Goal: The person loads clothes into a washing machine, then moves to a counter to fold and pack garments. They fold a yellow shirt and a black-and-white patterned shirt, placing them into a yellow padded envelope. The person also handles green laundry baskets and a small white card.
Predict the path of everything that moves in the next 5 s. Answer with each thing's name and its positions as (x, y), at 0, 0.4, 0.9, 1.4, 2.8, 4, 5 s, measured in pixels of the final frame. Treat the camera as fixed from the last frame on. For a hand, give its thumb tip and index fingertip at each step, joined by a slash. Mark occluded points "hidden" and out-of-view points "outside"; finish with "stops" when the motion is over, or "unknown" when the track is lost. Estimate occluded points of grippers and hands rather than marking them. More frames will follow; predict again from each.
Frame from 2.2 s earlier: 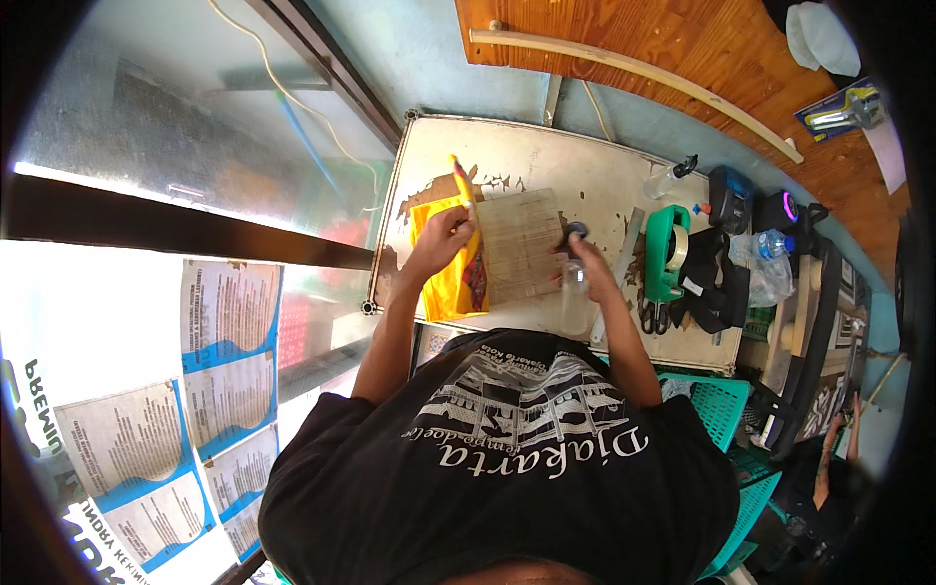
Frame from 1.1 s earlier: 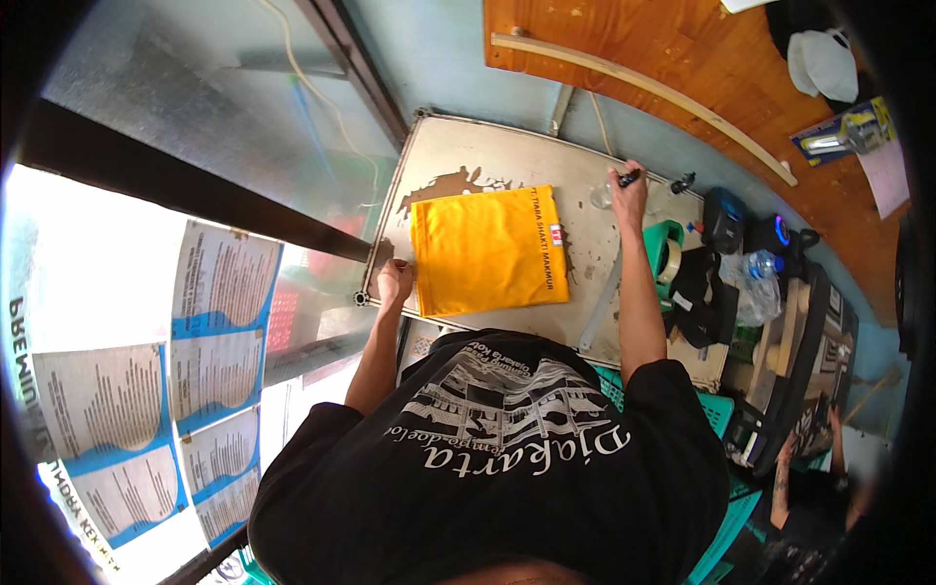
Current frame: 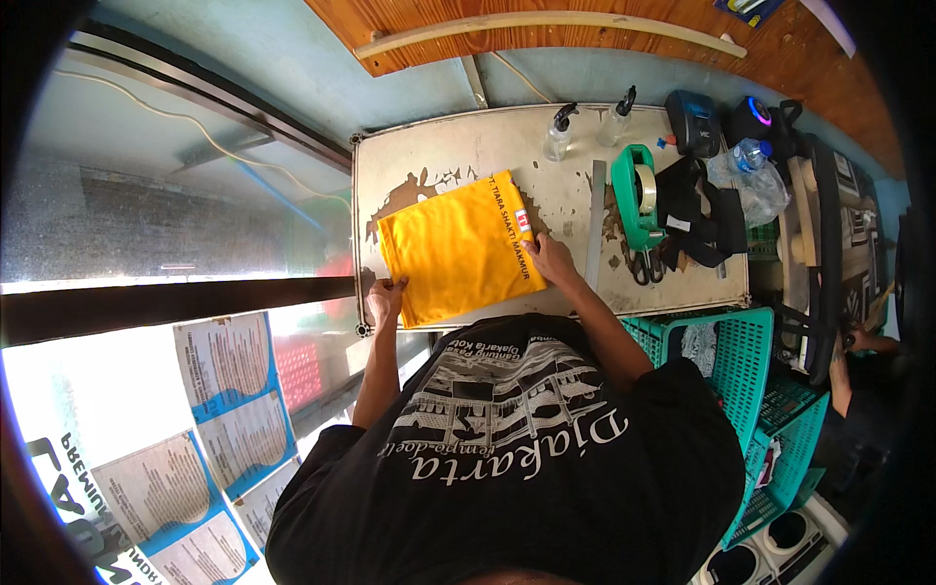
folded yellow shirt: (461, 247) (458, 253) (459, 258) (447, 255) (580, 279) stops
left hand: (405, 279)/(391, 285) (403, 280)/(395, 284) (403, 278)/(396, 282) (398, 278)/(396, 281) (379, 275)/(369, 278) (649, 393)/(655, 354) (632, 382)/(643, 346)
right hand: (524, 246)/(540, 248) (524, 244)/(539, 245) (530, 246)/(544, 250) (524, 236)/(536, 238) (548, 320)/(553, 317) (668, 399)/(667, 398) (683, 509)/(675, 512)

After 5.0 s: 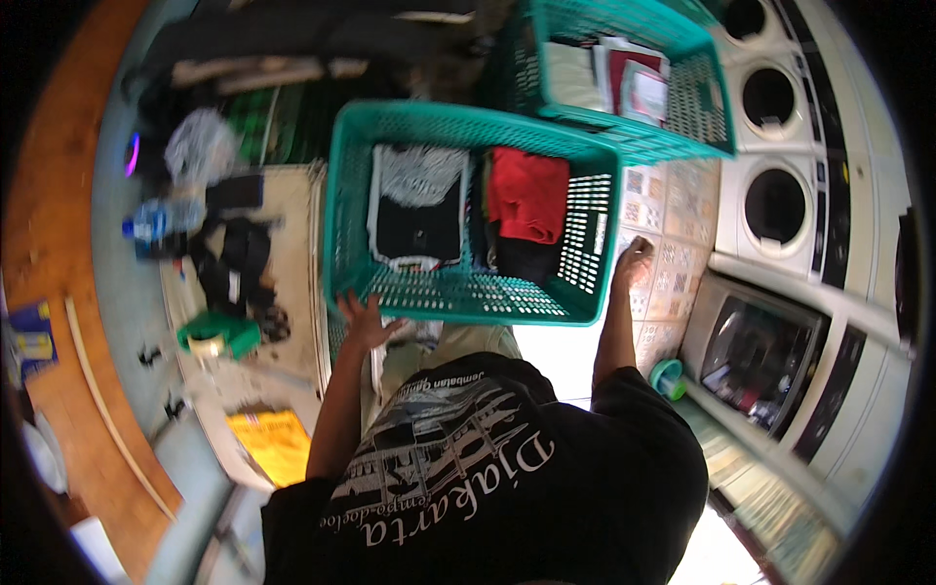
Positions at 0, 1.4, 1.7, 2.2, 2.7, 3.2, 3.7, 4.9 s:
black shirt with white print: (418, 205) (418, 205) (418, 205) (418, 205) (418, 205) (418, 205) (418, 205) (413, 229)
left hand: (406, 326)/(376, 295) (392, 319)/(364, 291) (391, 318)/(364, 292) (389, 317)/(364, 292) (391, 318)/(364, 292) (406, 320)/(376, 293) (408, 314)/(384, 298) (407, 309)/(387, 294)
right hand: (636, 236)/(637, 243) (624, 237)/(641, 249) (623, 237)/(642, 248) (623, 237)/(642, 247) (624, 238)/(642, 246) (568, 199)/(574, 196) (438, 157)/(438, 146) (424, 198)/(418, 182)

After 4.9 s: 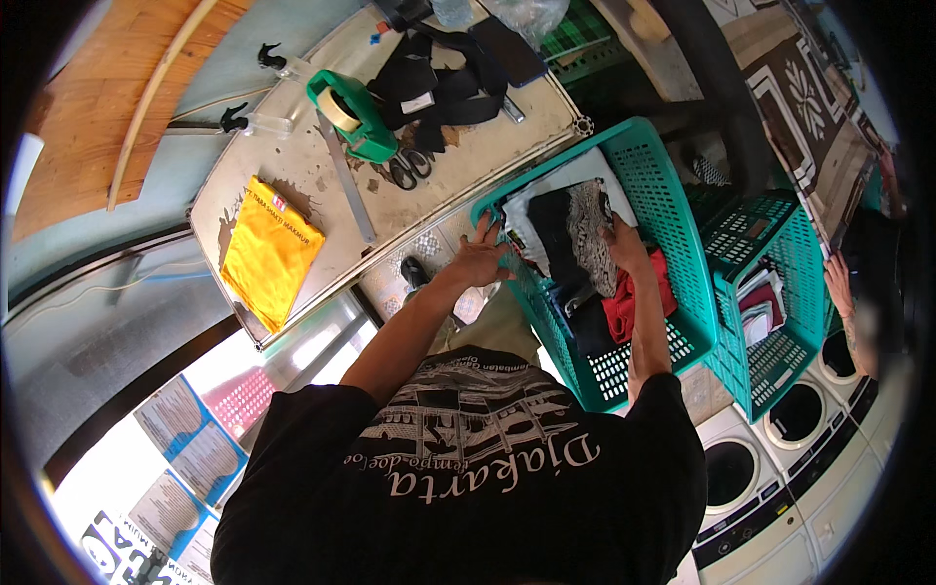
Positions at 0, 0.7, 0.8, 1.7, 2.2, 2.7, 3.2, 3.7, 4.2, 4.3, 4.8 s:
black shirt with white print: (572, 234) (323, 284) (344, 256) (291, 246) (276, 262) (285, 251) (295, 246) stops
left hand: (511, 279)/(506, 251) (304, 242)/(334, 236) (278, 254)/(314, 247) (245, 295)/(259, 295) (233, 299)/(235, 299) (241, 291)/(243, 290) (252, 285)/(252, 287) stops
right hand: (606, 228)/(612, 213) (333, 295)/(334, 244) (284, 284)/(287, 238) (297, 203)/(310, 194) (276, 218)/(282, 209) (288, 209)/(295, 199) (299, 206)/(307, 195) (331, 220)/(337, 211) (342, 223)/(346, 217) (340, 225)/(343, 218) (321, 231)/(320, 221)

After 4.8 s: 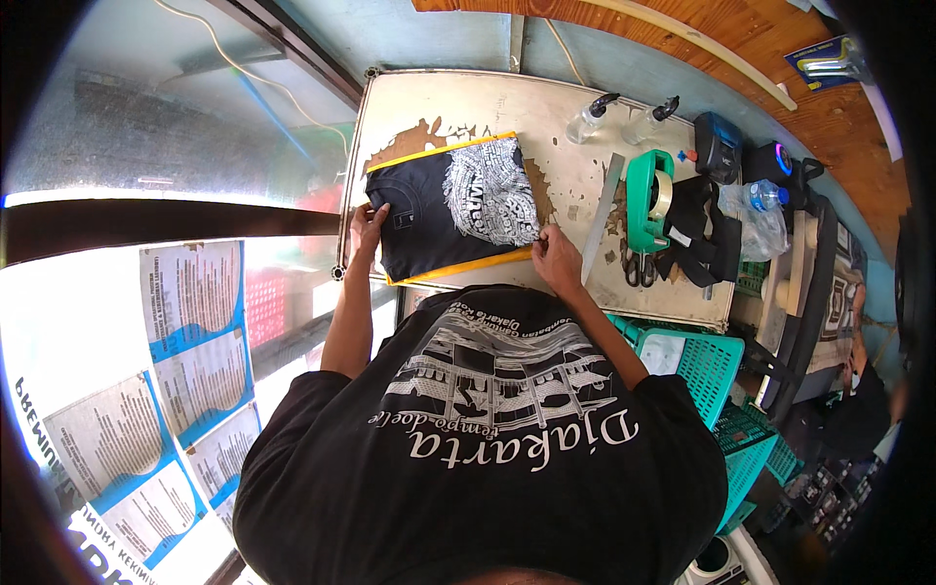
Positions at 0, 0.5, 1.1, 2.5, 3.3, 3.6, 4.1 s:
clear spray bottle with black trigger: (586, 121) (586, 121) (586, 121) (478, 244) (593, 256) (590, 253) (590, 244)
left hand: (387, 208)/(375, 207) (526, 251)/(522, 237) (505, 223)/(490, 215) (367, 270)/(366, 270) (506, 228)/(496, 184) (509, 213)/(505, 186) (537, 212)/(535, 182)
right hand: (539, 243)/(548, 237) (537, 243)/(548, 233) (541, 243)/(551, 239) (439, 216)/(449, 218) (594, 204)/(593, 213) (594, 200)/(588, 211) (588, 187)/(582, 196)

